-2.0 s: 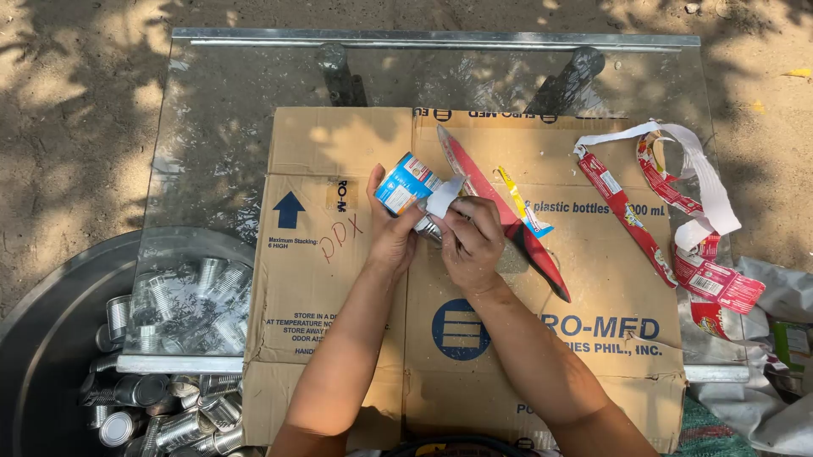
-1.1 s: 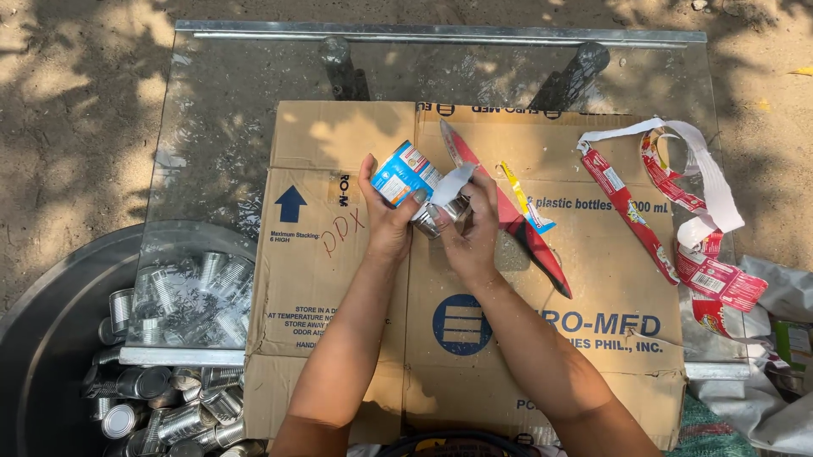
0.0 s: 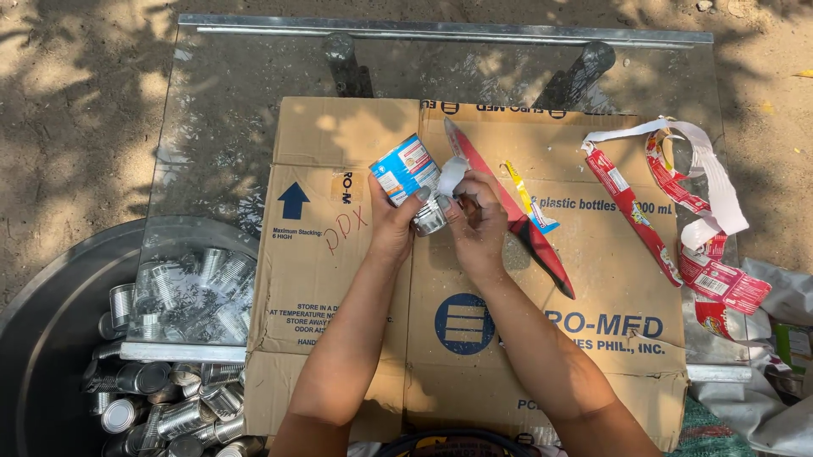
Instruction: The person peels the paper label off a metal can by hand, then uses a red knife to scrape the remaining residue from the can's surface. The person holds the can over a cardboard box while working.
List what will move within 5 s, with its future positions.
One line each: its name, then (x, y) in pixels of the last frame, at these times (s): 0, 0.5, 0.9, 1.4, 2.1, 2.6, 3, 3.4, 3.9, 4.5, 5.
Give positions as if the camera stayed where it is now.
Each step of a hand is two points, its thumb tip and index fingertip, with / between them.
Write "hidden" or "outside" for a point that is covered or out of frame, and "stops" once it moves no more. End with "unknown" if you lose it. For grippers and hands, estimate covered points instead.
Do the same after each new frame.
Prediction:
metal can with blue label: (412, 183) (417, 181) (415, 184) (418, 184) (419, 184) (422, 182) (422, 183) (424, 181) (426, 182) stops
white and blue paper label strip: (451, 175) (466, 184) (467, 182) (473, 190) (481, 183) (489, 178) (495, 182) (503, 177) (512, 176) (508, 164) (520, 164)
left hand: (430, 195)/(395, 169) (425, 192)/(403, 167) (436, 200)/(404, 170) (435, 205)/(412, 172) (417, 191)/(409, 169) (429, 197)/(422, 178) (425, 193)/(421, 171) stops
right hand: (442, 199)/(454, 200) (456, 194)/(458, 196) (451, 196)/(458, 193) (449, 201)/(459, 208) (453, 199)/(456, 201) (468, 196)/(469, 193) (461, 199)/(465, 192) (470, 198)/(475, 184) (464, 200)/(475, 181) (462, 201)/(465, 196) (480, 191)/(477, 194)

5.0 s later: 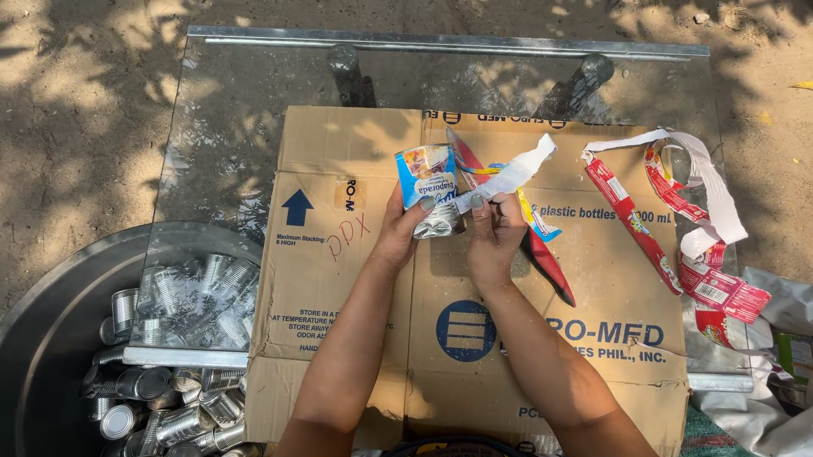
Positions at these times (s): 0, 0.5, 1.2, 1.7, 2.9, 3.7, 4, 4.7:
white and blue paper label strip: (518, 170) (517, 182) (520, 167) (521, 159) (509, 144) (512, 151) (509, 152) (504, 150)
left hand: (432, 206)/(423, 173) (425, 198)/(430, 178) (421, 192)/(432, 180) (434, 205)/(432, 183) (442, 210)/(435, 186) (436, 201)/(434, 181) (434, 199)/(433, 176) (436, 206)/(436, 180)
right hand: (479, 196)/(476, 199) (467, 201)/(473, 209) (467, 199)/(464, 206) (453, 202)/(460, 204) (475, 198)/(473, 197) (476, 190)/(477, 190) (465, 192)/(469, 199) (467, 196)/(477, 209)

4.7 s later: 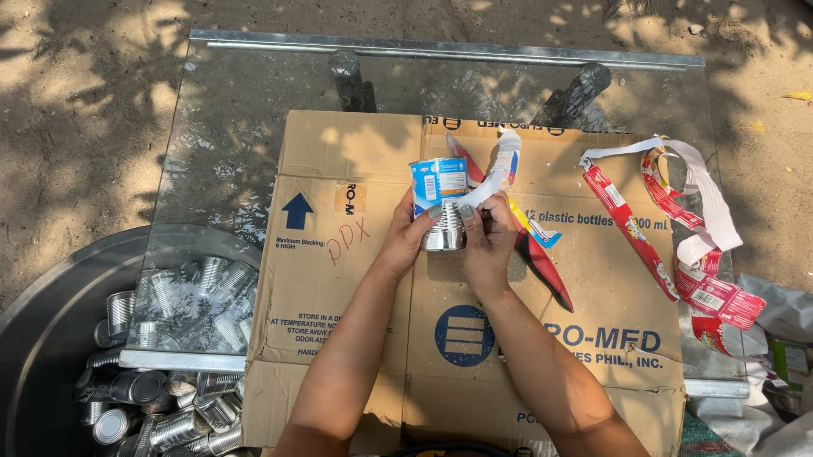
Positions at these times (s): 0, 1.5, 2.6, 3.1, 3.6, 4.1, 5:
right hand: (468, 203)/(477, 216) (465, 205)/(464, 207) (456, 213)/(458, 202) (468, 206)/(467, 205) (468, 203)/(476, 221) (476, 199)/(475, 217) (475, 201)/(472, 213)

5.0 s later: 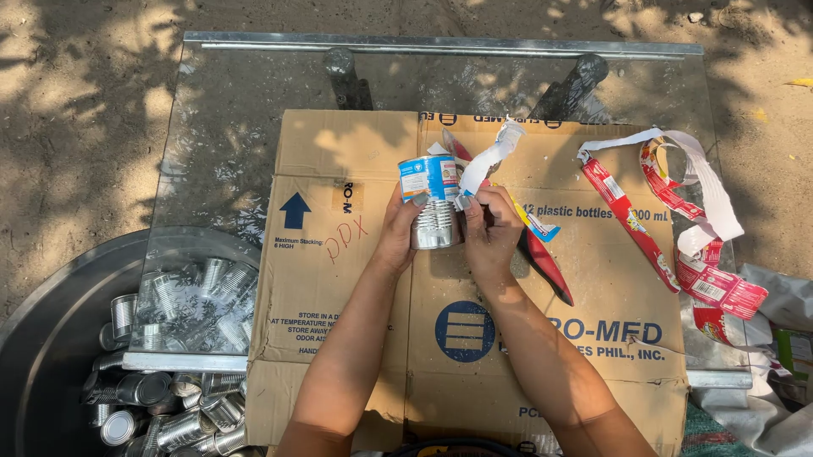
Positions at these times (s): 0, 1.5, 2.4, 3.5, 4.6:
white and blue paper label strip: (499, 146) (505, 147) (523, 157) (537, 151) (553, 148)
left hand: (423, 197)/(422, 175) (428, 201)/(430, 182) (425, 197)/(430, 182) (443, 204)/(434, 186) (419, 197)/(431, 184)
right hand: (469, 194)/(467, 207) (473, 193)/(473, 194) (471, 201)/(472, 194) (480, 191)/(479, 193) (467, 197)/(470, 192)

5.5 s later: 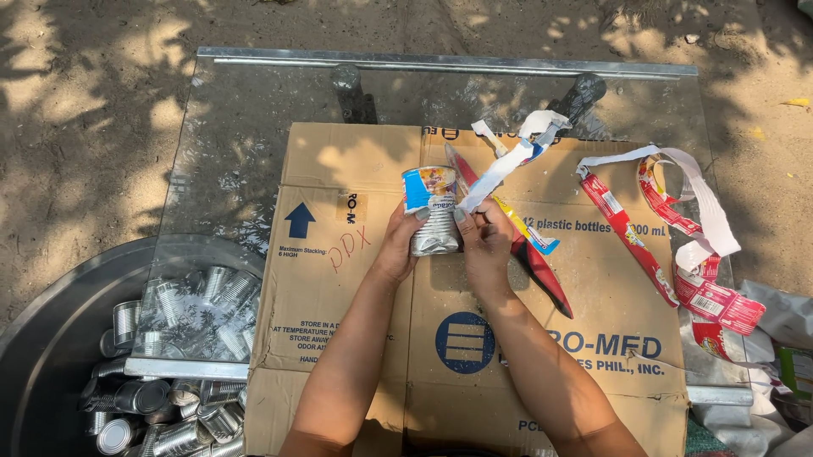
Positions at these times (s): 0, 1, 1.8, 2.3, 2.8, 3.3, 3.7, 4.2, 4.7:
white and blue paper label strip: (533, 137) (581, 148) (592, 170) (602, 172) (587, 136) (577, 140) (604, 200) (600, 185) (592, 174)
right hand: (460, 208)/(464, 212) (468, 211)/(472, 205) (465, 212)/(471, 204) (464, 212)/(472, 202) (476, 203)/(477, 200) (469, 204)/(471, 197) (462, 208)/(467, 208) (473, 200)/(473, 206) (477, 204)/(472, 201)

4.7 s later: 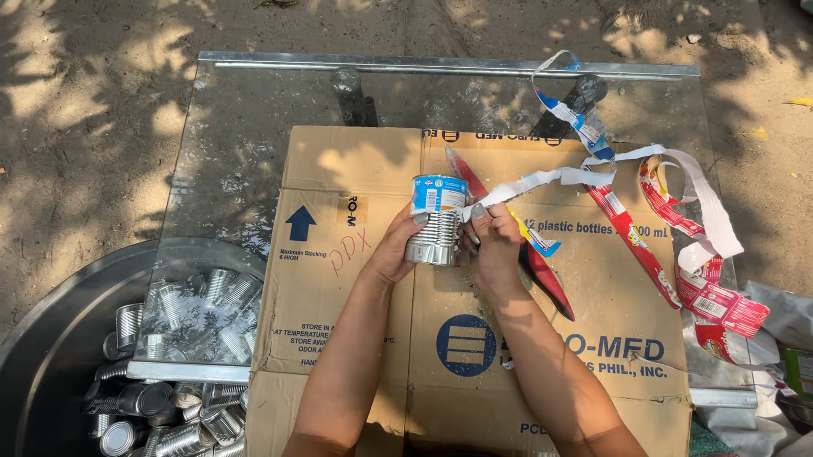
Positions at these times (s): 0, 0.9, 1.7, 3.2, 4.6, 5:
white and blue paper label strip: (594, 176) (605, 192) (582, 205) (608, 215) (607, 224) (599, 209)
right hand: (478, 207)/(473, 204) (472, 208)/(468, 216) (461, 218)/(462, 220) (480, 206)/(479, 204) (460, 204)/(473, 206) (465, 212)/(470, 200)

